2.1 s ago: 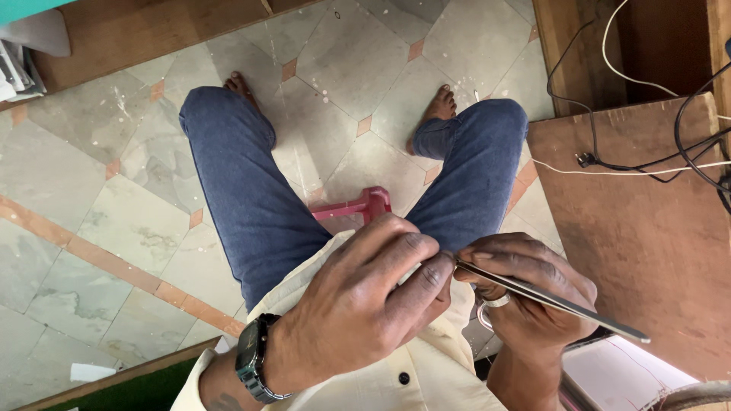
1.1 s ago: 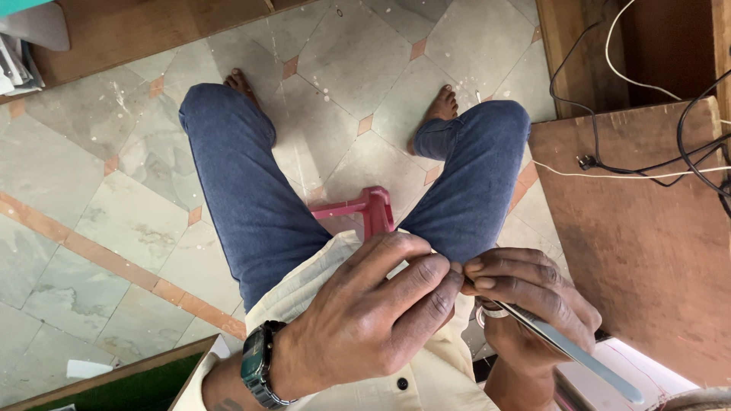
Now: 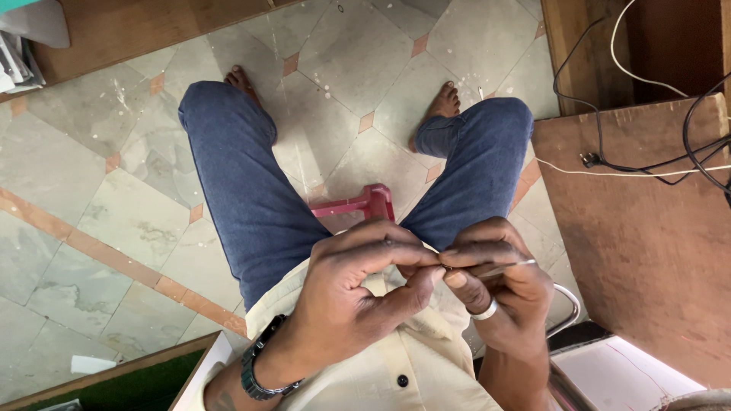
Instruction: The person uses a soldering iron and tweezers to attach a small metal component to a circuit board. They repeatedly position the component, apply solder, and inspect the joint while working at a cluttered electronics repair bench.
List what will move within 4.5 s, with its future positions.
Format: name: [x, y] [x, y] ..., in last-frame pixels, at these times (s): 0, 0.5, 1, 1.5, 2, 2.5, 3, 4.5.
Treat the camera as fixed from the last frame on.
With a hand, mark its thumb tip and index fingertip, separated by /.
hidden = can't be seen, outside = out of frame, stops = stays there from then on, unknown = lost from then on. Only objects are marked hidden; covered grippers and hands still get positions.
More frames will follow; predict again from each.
curved metal tweezers: [493, 269] [515, 281] [521, 284] [521, 281] [524, 277] [524, 284] [512, 281] [515, 255]
tiny metal connector: [443, 267] [455, 281] [459, 284] [458, 283] [459, 279] [456, 275] [448, 275] hidden
left hand: [436, 281]/[436, 263] [437, 293]/[442, 277] [441, 293]/[441, 277] [443, 291]/[441, 274] [445, 291]/[448, 268] [441, 288]/[439, 262] [435, 284]/[440, 262] [444, 294]/[463, 264]
right hand: [449, 280]/[453, 257] [463, 291]/[460, 268] [471, 295]/[462, 271] [466, 291]/[462, 270] [461, 292]/[461, 272] [460, 291]/[460, 270] [460, 286]/[460, 266] [461, 279]/[466, 271]

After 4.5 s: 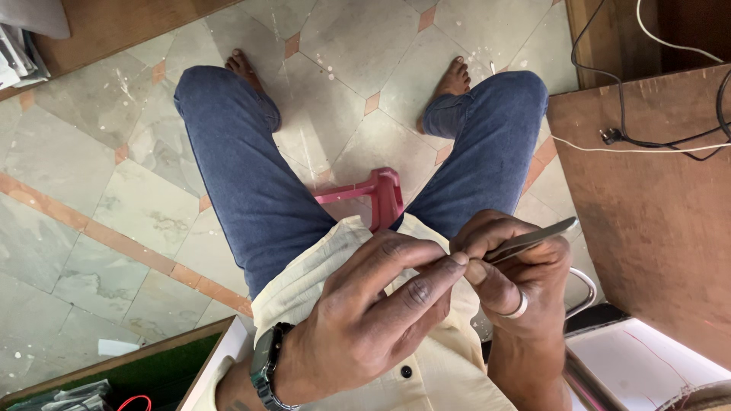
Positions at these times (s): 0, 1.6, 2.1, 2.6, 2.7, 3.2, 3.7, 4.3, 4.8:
curved metal tweezers: [524, 241] hidden hidden hidden [440, 215] [449, 227] [454, 233] stops

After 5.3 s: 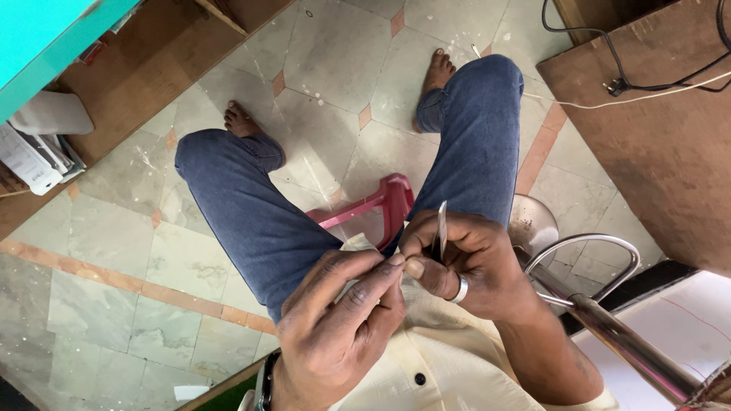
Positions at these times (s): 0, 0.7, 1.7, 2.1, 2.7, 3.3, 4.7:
curved metal tweezers: [442, 234] [346, 192] [395, 57] [497, 45] outside outside outside
left hand: [394, 272]/[393, 255] [346, 219]/[330, 208] [317, 132]/[294, 123] outside outside outside [216, 21]/outside
right hand: [412, 266]/[415, 264] [333, 193]/[341, 189] [370, 33]/[357, 46] [470, 34]/[456, 20] outside outside outside

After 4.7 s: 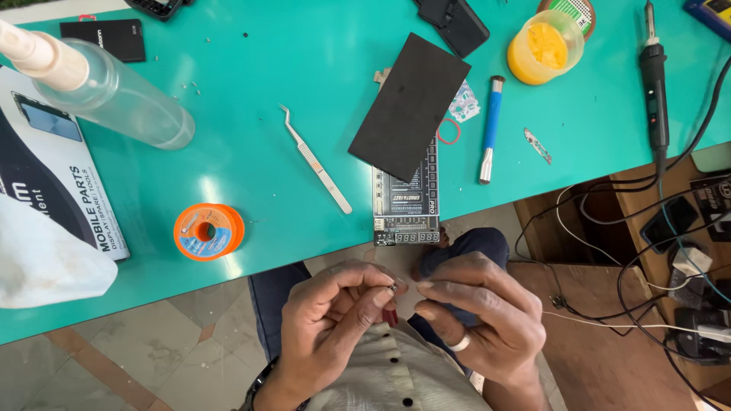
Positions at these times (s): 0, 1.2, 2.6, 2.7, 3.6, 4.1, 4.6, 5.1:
tiny metal connector: [393, 288] [371, 289] hidden hidden [461, 345] stops
scalpel blade: [537, 145] [537, 145] [573, 23] [596, 45] [481, 352] [480, 351] [475, 346] [476, 345]
left hand: [380, 297]/[385, 278] [369, 291]/[361, 277] [321, 231]/[314, 223] [332, 237]/[326, 229] [459, 351]/[455, 331] stops
right hand: [413, 306]/[434, 281] [469, 224]/[476, 210] [588, 33]/[597, 19] [605, 66]/[616, 52] [475, 367]/[504, 355] [475, 369]/[496, 354] [470, 359]/[493, 353] [467, 356]/[489, 349]

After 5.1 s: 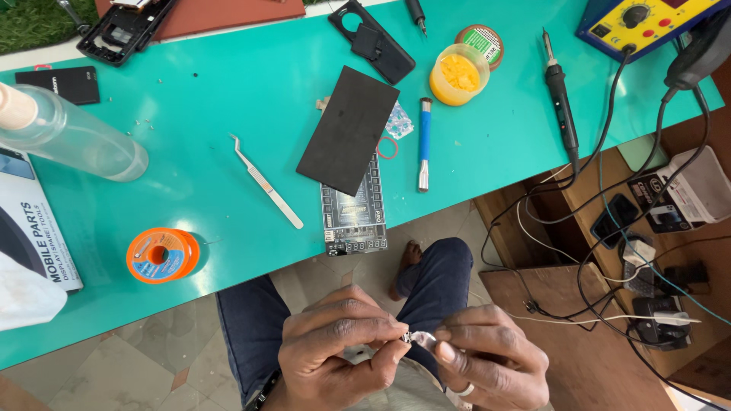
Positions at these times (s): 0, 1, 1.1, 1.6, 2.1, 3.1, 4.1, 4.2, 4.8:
scalpel blade: [425, 339] [485, 142] stops
black soldering iron: [560, 98] [560, 98] [560, 98] [651, 115] [627, 167] [580, 270] [518, 240] stops
blue-handled brush: [424, 144] [424, 144] [424, 144] [436, 135] stops
left hand: [407, 343]/[396, 325] [422, 221]/[420, 213] [435, 202]/[436, 196] [427, 189]/[425, 185] [429, 196]/[437, 185] [436, 181]/[428, 180] [440, 178]/[429, 175] [444, 183]/[430, 177] [442, 180]/[432, 180]
right hand: [421, 353]/[436, 341] [523, 156]/[547, 131] [559, 141]/[595, 118] [621, 178]/[642, 173] [716, 376]/[700, 342] [600, 321]/[602, 300] [550, 257]/[552, 260] [548, 254]/[552, 260] [545, 249]/[549, 258]

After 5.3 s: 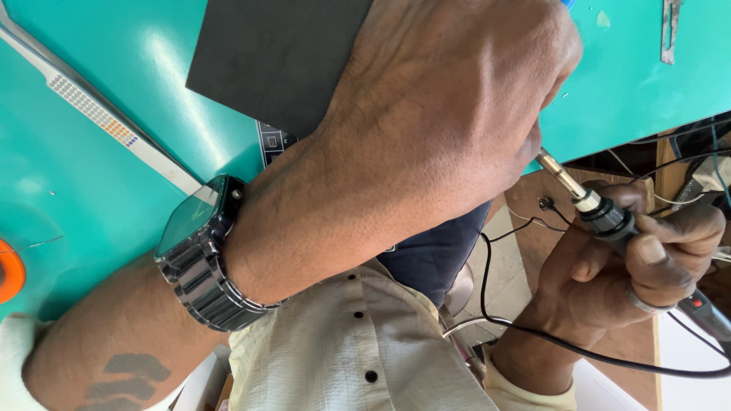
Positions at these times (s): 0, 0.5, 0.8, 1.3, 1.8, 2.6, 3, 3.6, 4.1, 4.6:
black soldering iron: [627, 236] [626, 237] [609, 263] [567, 247] [572, 243] [633, 239] [629, 231] stops
left hand: [534, 109]/[521, 96] [543, 111]/[533, 95] [540, 83]/[533, 83] [530, 76]/[531, 73] [527, 63]/[526, 64] [516, 71]/[500, 86] [536, 91]/[520, 94] [528, 91]/[521, 87] [524, 84]/[520, 80] [521, 74]/[511, 82]
right hand: [648, 231]/[647, 240] [643, 234]/[651, 234] [635, 258]/[639, 266] [586, 247]/[589, 254] [594, 242]/[592, 249] [691, 245]/[645, 249] [675, 235]/[639, 243] [670, 227]/[639, 244] [688, 238]/[640, 242] [690, 243]/[637, 246]

